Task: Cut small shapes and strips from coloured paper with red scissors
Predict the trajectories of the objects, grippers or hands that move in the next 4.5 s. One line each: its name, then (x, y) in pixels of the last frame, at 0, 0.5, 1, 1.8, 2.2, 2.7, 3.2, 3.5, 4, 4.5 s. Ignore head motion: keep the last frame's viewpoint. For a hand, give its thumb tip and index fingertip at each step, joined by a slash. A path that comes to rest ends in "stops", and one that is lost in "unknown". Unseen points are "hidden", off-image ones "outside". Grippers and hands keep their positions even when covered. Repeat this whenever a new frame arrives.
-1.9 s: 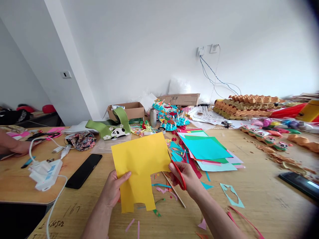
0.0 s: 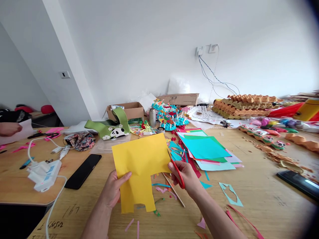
yellow paper sheet: (140, 165) (139, 165) (139, 165) (139, 166) (139, 165) (139, 166) (139, 164) (140, 164) (133, 159) (131, 159)
red scissors: (174, 167) (175, 167) (175, 167) (174, 167) (174, 166) (175, 168) (175, 169) (175, 169) (173, 166) (172, 173)
left hand: (132, 174)/(134, 168) (132, 174)/(134, 168) (132, 174)/(134, 168) (132, 174)/(134, 168) (132, 174)/(133, 168) (132, 174)/(134, 168) (132, 174)/(134, 167) (132, 174)/(134, 168) (127, 169)/(127, 163) (126, 169)/(125, 162)

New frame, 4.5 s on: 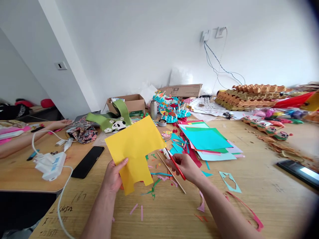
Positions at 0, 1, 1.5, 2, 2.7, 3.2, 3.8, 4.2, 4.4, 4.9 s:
yellow paper sheet: (134, 149) (141, 155) (140, 152) (144, 181) (148, 189) (148, 198) (150, 202) (146, 191) (146, 203) (146, 206)
red scissors: (174, 163) (178, 158) (187, 150) (185, 152) (180, 158) (176, 162) (174, 163) (181, 177) (177, 183) (174, 184)
left hand: (129, 159)/(128, 153) (136, 162)/(136, 157) (134, 161)/(134, 155) (107, 155)/(131, 157) (127, 169)/(138, 166) (134, 177)/(141, 168) (139, 175)/(146, 171) (132, 168)/(137, 164) (137, 174)/(143, 171) (139, 177)/(145, 174)
right hand: (166, 161)/(173, 167) (169, 158)/(174, 163) (176, 150)/(176, 151) (172, 157)/(175, 155) (167, 163)/(173, 159) (164, 167)/(170, 165) (164, 169)/(168, 164) (174, 183)/(183, 183) (168, 191)/(175, 189) (169, 194)/(168, 186)

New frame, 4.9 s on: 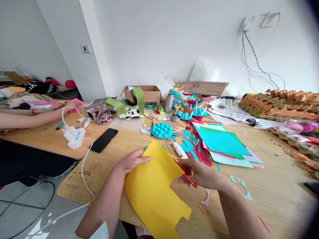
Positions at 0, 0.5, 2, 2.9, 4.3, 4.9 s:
right hand: (178, 181)/(177, 175) (178, 173)/(183, 177) (181, 174)/(181, 178) (178, 170)/(177, 173) (179, 171)/(184, 179) (180, 172)/(186, 180)

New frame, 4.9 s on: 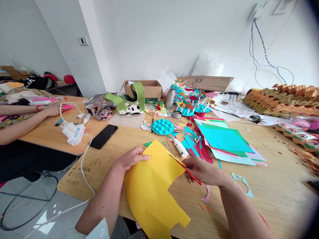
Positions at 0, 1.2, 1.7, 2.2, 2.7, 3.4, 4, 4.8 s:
right hand: (181, 170)/(187, 178) (177, 169)/(182, 178) (177, 172)/(179, 178) (175, 172)/(178, 177) (174, 174)/(176, 177) (175, 172)/(180, 177) stops

